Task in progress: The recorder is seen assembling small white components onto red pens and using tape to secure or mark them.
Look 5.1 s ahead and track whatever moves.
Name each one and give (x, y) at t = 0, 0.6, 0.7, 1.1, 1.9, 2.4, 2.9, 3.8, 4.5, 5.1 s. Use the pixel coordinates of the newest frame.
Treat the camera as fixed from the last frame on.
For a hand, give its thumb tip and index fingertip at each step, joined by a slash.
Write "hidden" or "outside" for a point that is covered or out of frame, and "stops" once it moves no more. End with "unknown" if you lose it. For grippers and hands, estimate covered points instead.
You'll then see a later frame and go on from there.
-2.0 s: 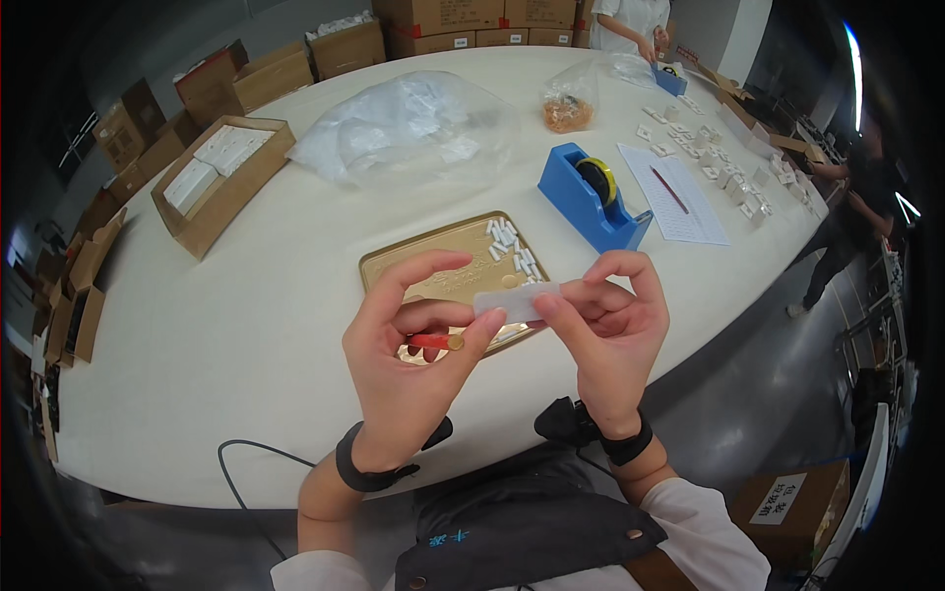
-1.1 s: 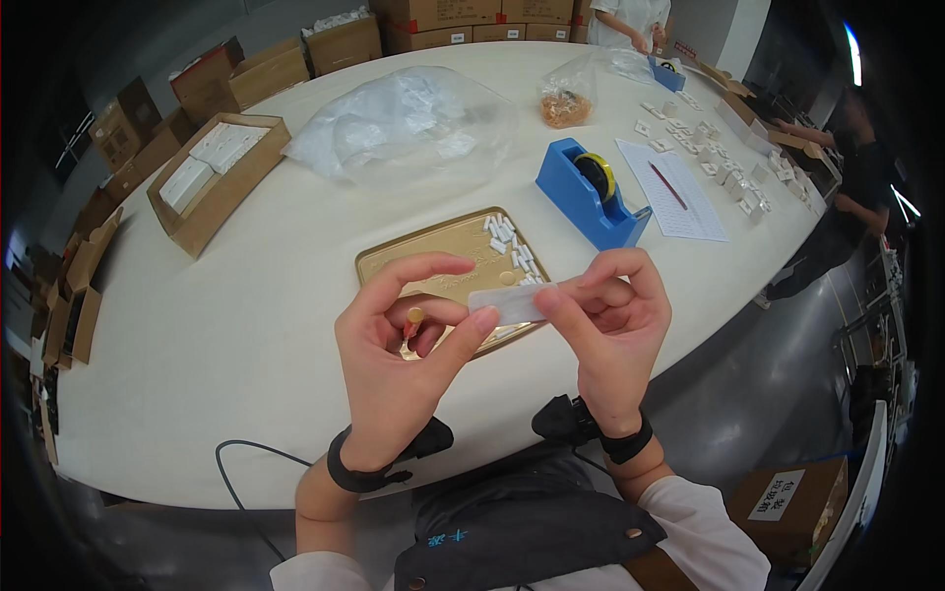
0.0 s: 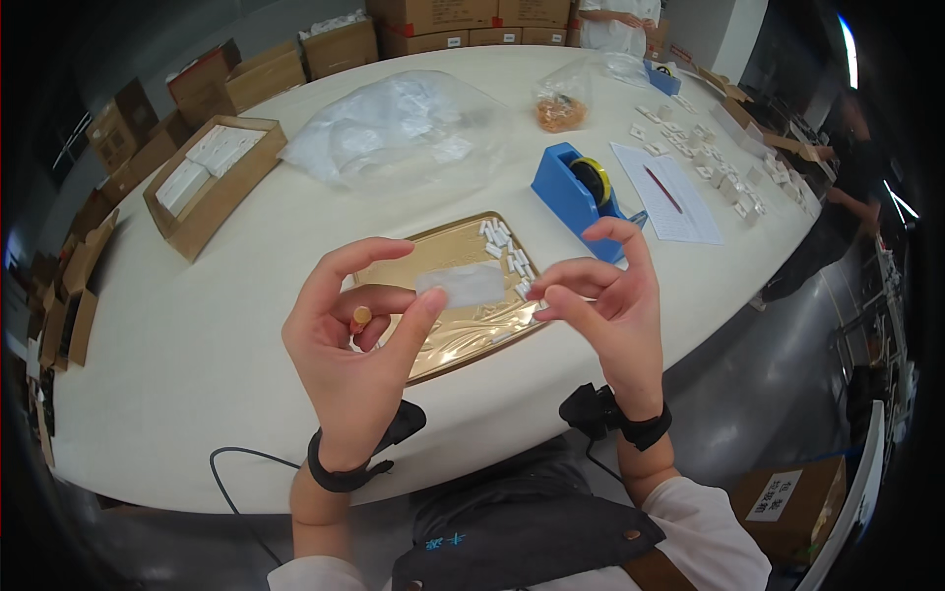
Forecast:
red pen: (359, 321) (402, 340) (401, 342) (435, 308) (370, 293) (433, 322) (417, 322) (507, 326) (508, 343) (525, 348)
translucent white paper slip: (461, 285) (489, 295) (488, 294) (490, 297) (534, 290) (499, 315) (523, 291) (535, 349) (538, 371) (549, 371)
left hand: (438, 303)/(406, 258) (465, 313)/(439, 272) (464, 312)/(436, 269) (498, 320)/(443, 235) (458, 304)/(409, 218) (480, 319)/(476, 309) (475, 314)/(464, 275) (496, 338)/(514, 311) (490, 350)/(507, 338) (492, 365)/(520, 339)
right hand: (541, 298)/(578, 240) (521, 297)/(563, 240) (518, 295)/(564, 235) (525, 298)/(580, 247) (557, 299)/(614, 262) (527, 322)/(552, 242) (518, 308)/(523, 283) (535, 355)/(526, 298) (571, 322)/(567, 297) (555, 354)/(555, 339)

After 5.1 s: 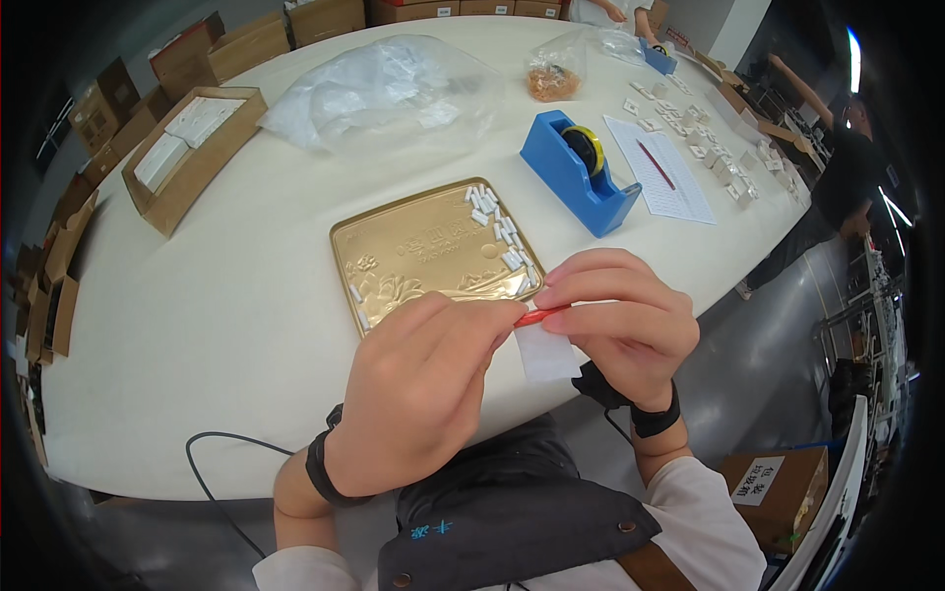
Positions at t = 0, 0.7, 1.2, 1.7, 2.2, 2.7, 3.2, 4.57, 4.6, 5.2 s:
red pen: (520, 321) (499, 316) (498, 308) (499, 304) (485, 296) (470, 300) (472, 293) (506, 285) stops
translucent white paper slip: (546, 347) (527, 310) (524, 301) (518, 290) (510, 284) (513, 286) (513, 286) (524, 282) stops
left hand: (483, 339)/(515, 311) (502, 326)/(508, 309) (501, 321)/(502, 310) (496, 312)/(500, 296) (494, 304)/(487, 287) (498, 308)/(489, 290) (501, 303)/(495, 289) (504, 290)/(503, 279) (505, 289)/(505, 279) (491, 288)/(494, 280)
right hand: (552, 328)/(553, 312) (539, 326)/(581, 261) (534, 323)/(583, 251) (524, 317)/(596, 230) (515, 304)/(574, 227) (517, 301)/(567, 231) (518, 303)/(570, 239) (528, 287)/(577, 238) (528, 289)/(577, 237) (649, 180)/(649, 179)

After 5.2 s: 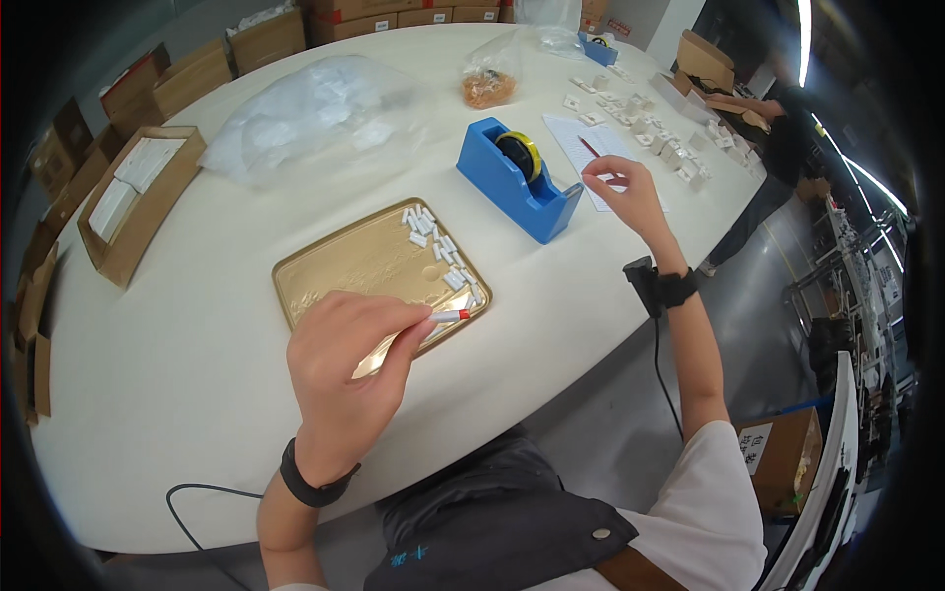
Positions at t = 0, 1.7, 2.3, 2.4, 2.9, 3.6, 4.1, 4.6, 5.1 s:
red pen: (437, 316) (433, 314) (434, 317) (435, 316) (440, 321) (528, 164) (508, 151) stops
translucent white paper slip: (446, 316) (443, 313) (444, 316) (445, 316) (450, 319) (539, 166) stops
left hand: (417, 324)/(417, 317) (417, 321)/(416, 313) (416, 321)/(416, 314) (419, 323)/(417, 315) (428, 324)/(422, 314) (527, 160)/(530, 155) (517, 155)/(524, 149) stops
right hand: (587, 178)/(587, 177) (576, 192)/(589, 198) (584, 191)/(581, 199) (588, 183)/(585, 190) (589, 187)/(584, 194) (585, 186)/(577, 193) (580, 191)/(573, 201) stops

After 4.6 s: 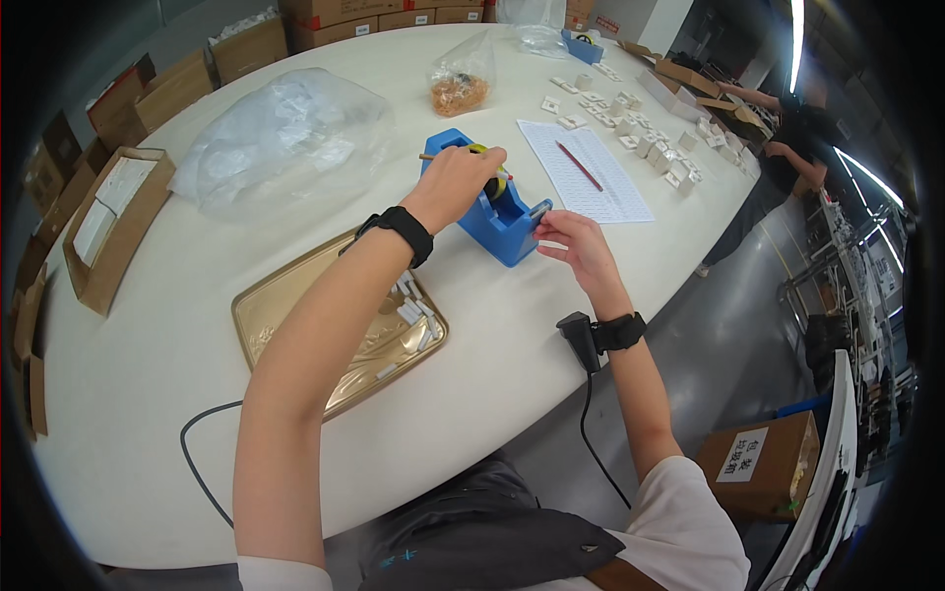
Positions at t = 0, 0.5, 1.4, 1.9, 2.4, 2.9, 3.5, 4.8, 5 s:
red pen: (472, 167) (473, 170) (498, 194) (388, 375) (380, 375) (379, 374) (383, 371) (330, 382) (325, 383)
translucent white paper slip: (502, 174) (504, 178) (509, 192) (397, 373) (389, 371) (388, 370) (392, 366) (371, 367) (375, 370)
small piece of clear tape: (540, 219) (537, 225) (560, 257) (405, 382) hidden hidden hidden hidden hidden
left hand: (484, 171)/(491, 163) (484, 175)/(496, 164) (485, 196)/(477, 197) (371, 380)/(367, 380) (367, 384)/(358, 386) (369, 384)/(361, 383) (378, 388)/(371, 380) (356, 378)/(353, 374) (357, 378)/(358, 377)
right hand: (552, 214)/(543, 220) (551, 214)/(545, 221) (562, 262)/(560, 266) (425, 388)/(420, 383) (409, 377)/(405, 371) (418, 371)/(407, 366) (417, 376)/(408, 365) (403, 369)/(384, 355) (406, 369)/(386, 351)

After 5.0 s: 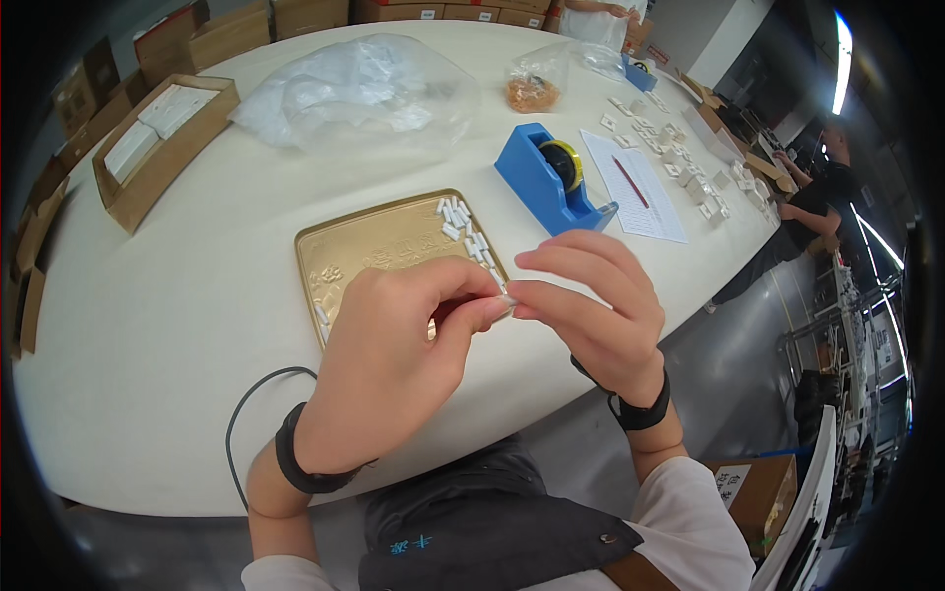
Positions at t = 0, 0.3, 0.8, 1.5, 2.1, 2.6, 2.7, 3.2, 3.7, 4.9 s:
red pen: (455, 307) (464, 309) (460, 292) (280, 222) (253, 208) (253, 194) (271, 194) (357, 274) (382, 302) (376, 265)
translucent white paper slip: hidden hidden hidden hidden hidden (392, 113) (393, 151) (449, 281) (480, 329) (448, 300)
left hand: (493, 305)/(491, 305) (485, 314)/(497, 246) (434, 302)/(462, 225) (258, 239)/(267, 189) (227, 234)/(239, 196) (257, 240)/(246, 178) (296, 255)/(275, 177) (417, 277)/(389, 280) (447, 321)/(409, 322) (424, 303)/(424, 274)
right hand: (526, 309)/(530, 282) (524, 311)/(528, 288) (527, 288)/(518, 267) (417, 126)/(406, 130) (409, 134)/(412, 132) (399, 102)/(406, 109) (399, 133)/(402, 142) (520, 265)/(534, 185) (512, 340)/(516, 315) (464, 289)/(470, 241)

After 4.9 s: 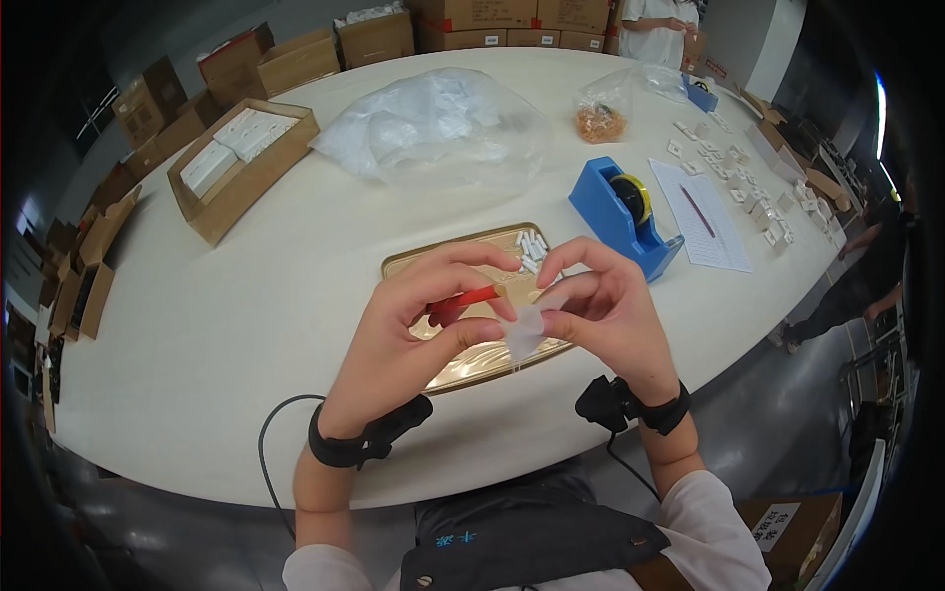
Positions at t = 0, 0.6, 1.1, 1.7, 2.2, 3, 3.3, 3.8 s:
red pen: (464, 300) (476, 123) (426, 149) (471, 308) (478, 375) (492, 390) (484, 384) (475, 382)
translucent white paper slip: (524, 331) (612, 256) (615, 255) (555, 318) (568, 341) (575, 350) (563, 349) (559, 351)
left hand: (504, 334)/(504, 309) (481, 132)/(482, 125) (427, 153)/(424, 146) (537, 328)/(537, 302) (549, 413)/(522, 319) (541, 380)/(528, 372) (538, 374)/(505, 362) (536, 365)/(493, 333)
right hand: (538, 322)/(544, 279) (628, 253)/(640, 252) (631, 258)/(642, 252) (607, 315)/(614, 268) (586, 370)/(596, 344) (580, 381)/(605, 360) (581, 358)/(637, 320) (581, 355)/(635, 312)

